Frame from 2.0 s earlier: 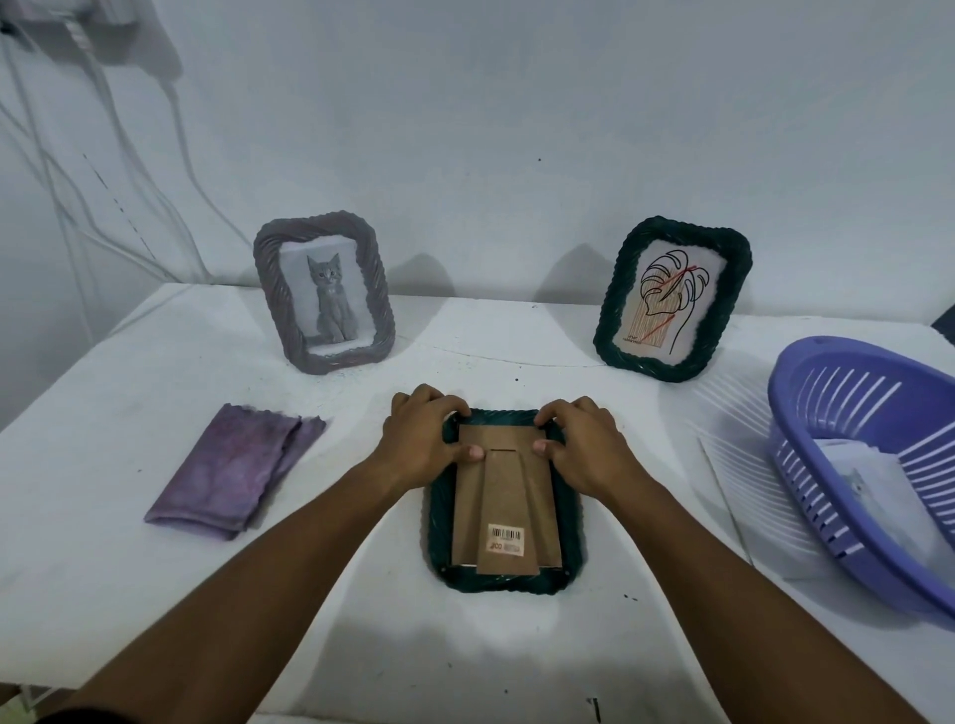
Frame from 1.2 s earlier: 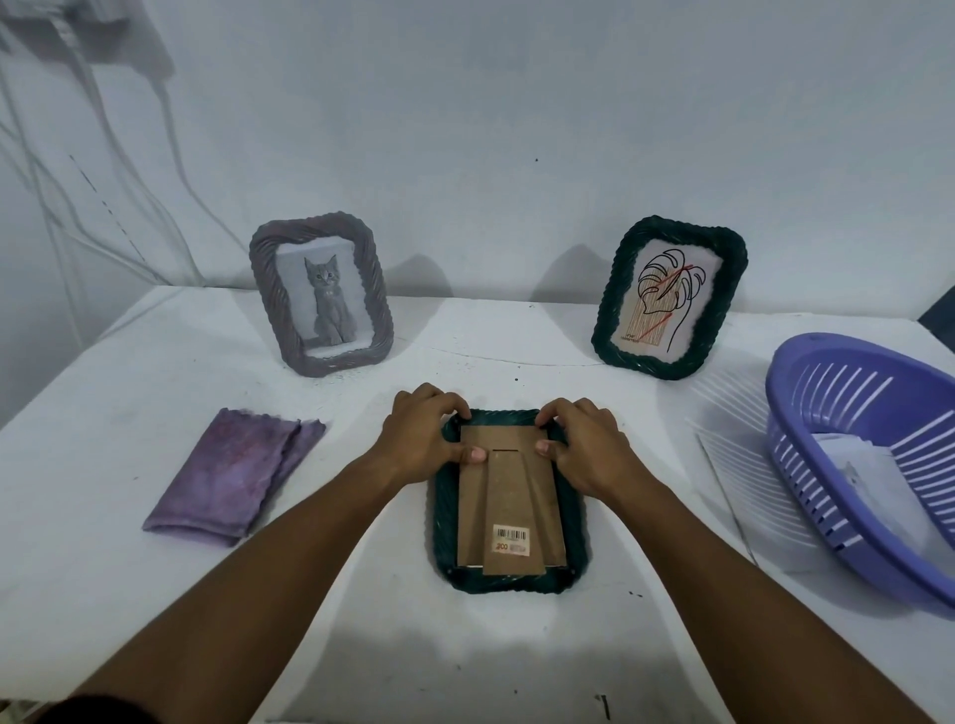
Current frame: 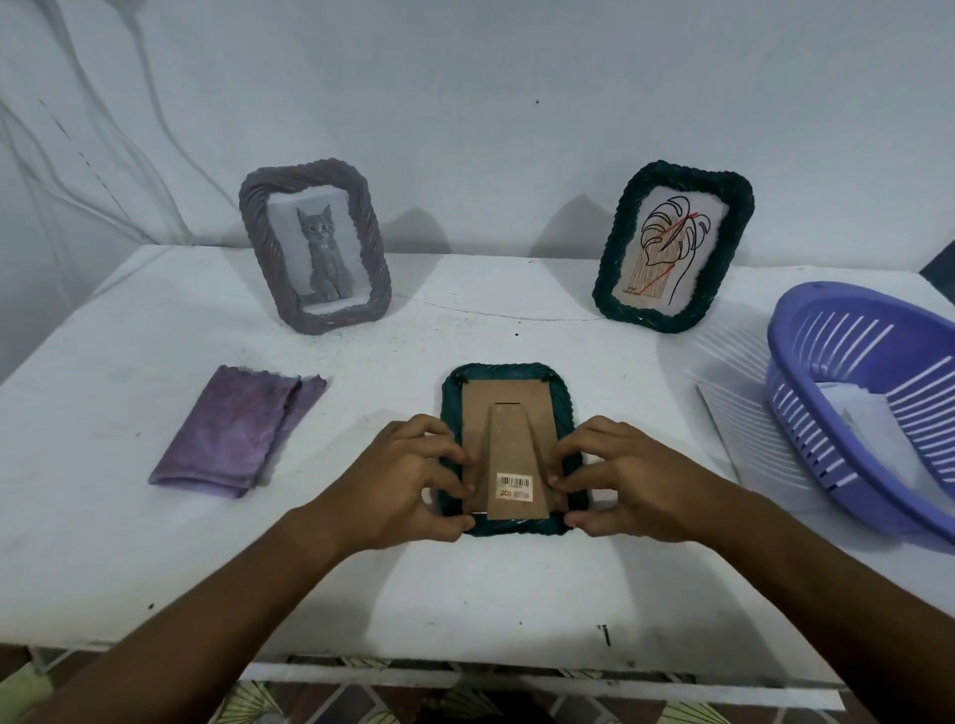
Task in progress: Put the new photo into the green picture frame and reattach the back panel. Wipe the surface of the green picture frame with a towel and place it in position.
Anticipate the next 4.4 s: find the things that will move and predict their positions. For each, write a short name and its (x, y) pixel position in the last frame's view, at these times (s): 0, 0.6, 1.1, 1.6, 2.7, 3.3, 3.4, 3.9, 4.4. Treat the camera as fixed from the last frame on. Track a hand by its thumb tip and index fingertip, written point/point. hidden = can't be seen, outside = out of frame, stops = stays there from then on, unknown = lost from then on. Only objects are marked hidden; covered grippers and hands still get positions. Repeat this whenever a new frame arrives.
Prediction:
green picture frame: (509, 448) (508, 450) (508, 444) (404, 426) (465, 466) (470, 463) stops
purple towel: (234, 428) (234, 428) (234, 428) (234, 428) (234, 428) (234, 428) (234, 428) (253, 421) (247, 426)
left hand: (474, 523)/(472, 498) (477, 505)/(473, 497) (494, 410)/(500, 406) (405, 344)/(398, 321) (418, 422)/(426, 401) (380, 419)/(391, 397) (331, 420)/(332, 399) (262, 429)/(250, 440) (209, 385)/(201, 381)
right hand: (564, 519)/(553, 495) (560, 491)/(555, 484) (570, 403)/(566, 400) (467, 378)/(435, 354) (527, 431)/(521, 405) (532, 438)/(525, 410) (531, 436)/(524, 408) (532, 430)/(526, 406) (322, 421)/(309, 397)

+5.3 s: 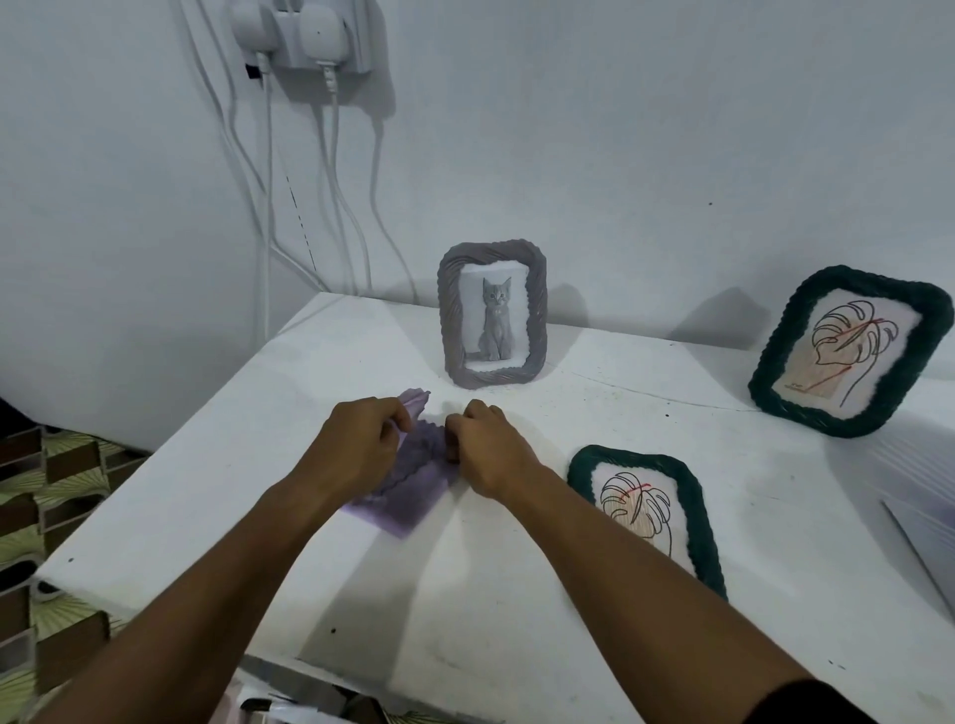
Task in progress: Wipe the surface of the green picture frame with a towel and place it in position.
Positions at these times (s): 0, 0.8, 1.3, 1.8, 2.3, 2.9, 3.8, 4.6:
green picture frame: (646, 525) (646, 525) (646, 525) (646, 525) (646, 525) (646, 547) stops
purple towel: (410, 472) (418, 486) (419, 477) (560, 422) (785, 476) (662, 521) (660, 497) (630, 523)
left hand: (386, 415)/(409, 423) (432, 439)/(449, 436) (403, 457)/(410, 429) (530, 388)/(534, 365) (636, 458)/(639, 435) (601, 530)/(599, 482) (599, 534)/(591, 482) (599, 530)/(593, 503)
right hand: (462, 442)/(456, 436) (457, 438)/(449, 439) (446, 450)/(462, 424) (608, 405)/(548, 434) (796, 425)/(774, 418) (652, 547)/(645, 494) (648, 517)/(662, 495) (603, 531)/(623, 540)

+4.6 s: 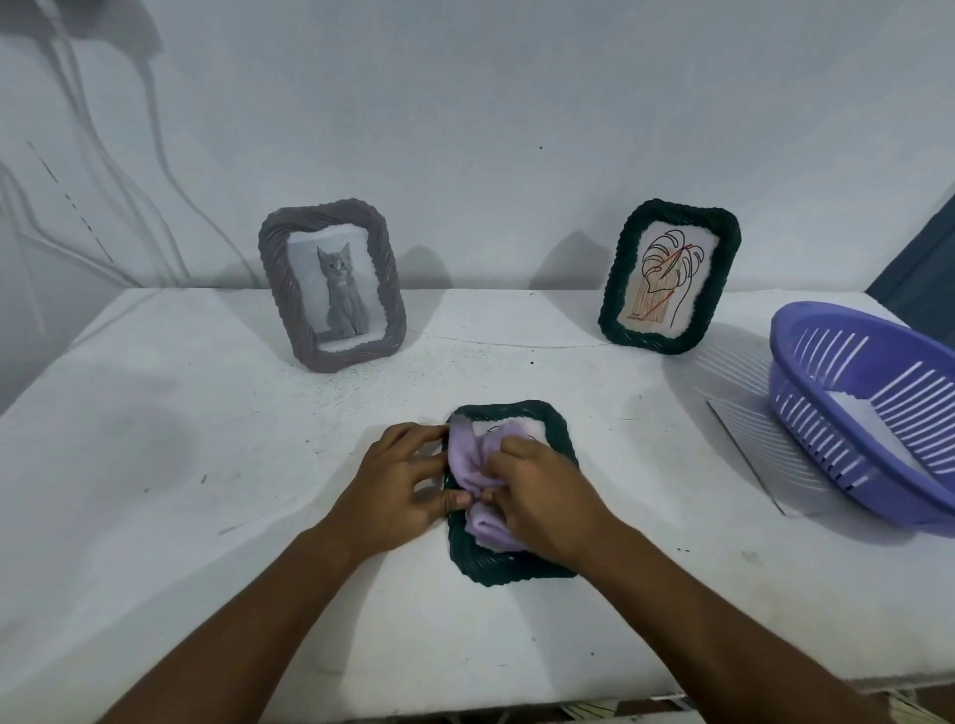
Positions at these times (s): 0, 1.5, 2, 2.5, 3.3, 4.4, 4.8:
green picture frame: (516, 493) (521, 496) (519, 497) (519, 497) (519, 497) (511, 400) (511, 278)
purple towel: (489, 478) (531, 394) (524, 404) (400, 430) (275, 481) (227, 477) (227, 477)
left hand: (472, 490)/(469, 463) (475, 451)/(472, 416) (490, 401)/(498, 378) (348, 427)/(368, 386) (212, 488)/(226, 451) (442, 405)/(453, 356) (450, 298)/(461, 242)
right hand: (476, 490)/(498, 492) (558, 398)/(532, 397) (558, 374)/(559, 348) (417, 433)/(412, 392) (327, 468)/(328, 432) (557, 390)/(550, 345) (553, 280)/(551, 232)

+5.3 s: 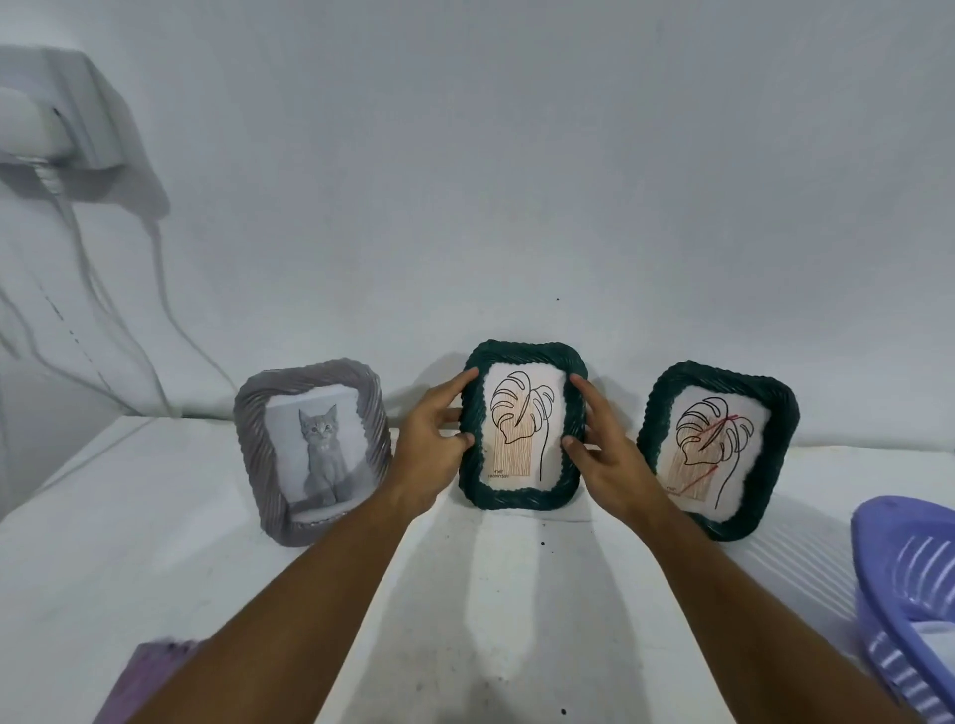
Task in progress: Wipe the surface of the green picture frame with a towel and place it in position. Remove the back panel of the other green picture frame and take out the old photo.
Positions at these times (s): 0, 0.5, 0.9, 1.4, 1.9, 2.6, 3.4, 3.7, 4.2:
green picture frame: (716, 449) (716, 449) (716, 449) (711, 449) (705, 457) (565, 552) (460, 711) (511, 714) (604, 722)
leaf photo with white back: (713, 451) (713, 451) (713, 451) (709, 450) (703, 458) (564, 547) (463, 700) (517, 712) hidden
left hand: (467, 441)/(476, 372) (466, 461)/(471, 392) (467, 450)/(470, 394) (632, 454)/(664, 397) (641, 464)/(662, 388) (493, 566)/(509, 463) (415, 658)/(410, 568) (472, 635)/(507, 602) (488, 721)/(493, 662)
right hand: (565, 437)/(568, 374) (563, 460)/(575, 395) (594, 457)/(598, 403) (737, 460)/(777, 410) (764, 467)/(765, 431) (639, 547)/(624, 506) (486, 593)/(491, 569) (491, 593)/(511, 572) (631, 619)/(630, 597)

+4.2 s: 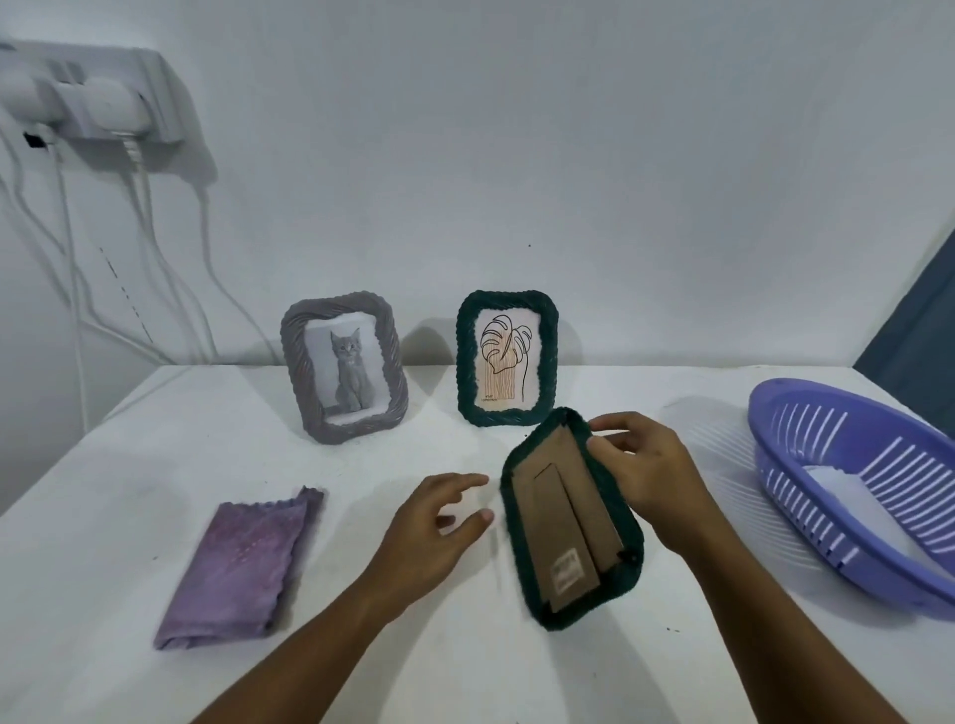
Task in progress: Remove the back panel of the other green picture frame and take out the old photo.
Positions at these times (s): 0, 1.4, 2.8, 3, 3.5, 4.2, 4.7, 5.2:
green picture frame: (571, 518) (513, 571) (514, 569) (516, 568) (515, 570) (516, 571) (520, 573) (515, 568)
brown cardboard back panel: (569, 518) (511, 570) (513, 569) stops
left hand: (491, 507)/(493, 474) (469, 532)/(464, 507) (464, 555)/(466, 521) (480, 637)/(475, 605) (490, 676)/(479, 631) (490, 672)/(483, 647) (518, 599)/(499, 574) (555, 557)/(482, 510)
right hand: (584, 431)/(585, 424) (539, 521)/(535, 496) (550, 546)/(540, 521) (568, 648)/(560, 608) (570, 670)/(568, 628) (571, 672)/(566, 648) (582, 571)/(576, 548) (576, 564)/(563, 546)

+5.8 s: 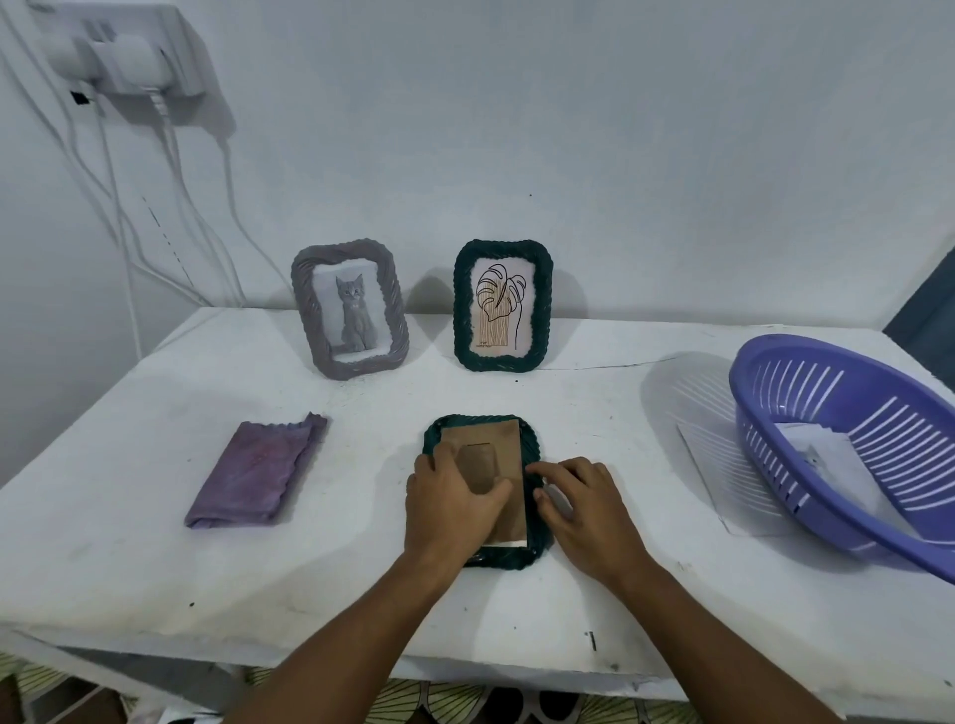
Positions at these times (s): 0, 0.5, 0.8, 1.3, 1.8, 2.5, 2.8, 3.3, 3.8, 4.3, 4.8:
brown cardboard back panel: (483, 481) (472, 465) (446, 433) (368, 434) (361, 461) (360, 487) (351, 485) stops
left hand: (507, 473)/(455, 443) (482, 452)/(447, 436) (433, 426)/(412, 415) (360, 434)/(336, 422) (379, 452)/(354, 438) (391, 467)/(366, 445) (463, 477)/(457, 441) (462, 467)/(454, 440) (464, 465)/(454, 443) (453, 462)/(457, 441) (441, 454)/(446, 440)
right hand: (538, 488)/(527, 467) (541, 490)/(520, 471) (539, 492)/(519, 475) (533, 487)/(519, 466) (495, 480)/(524, 454) stops

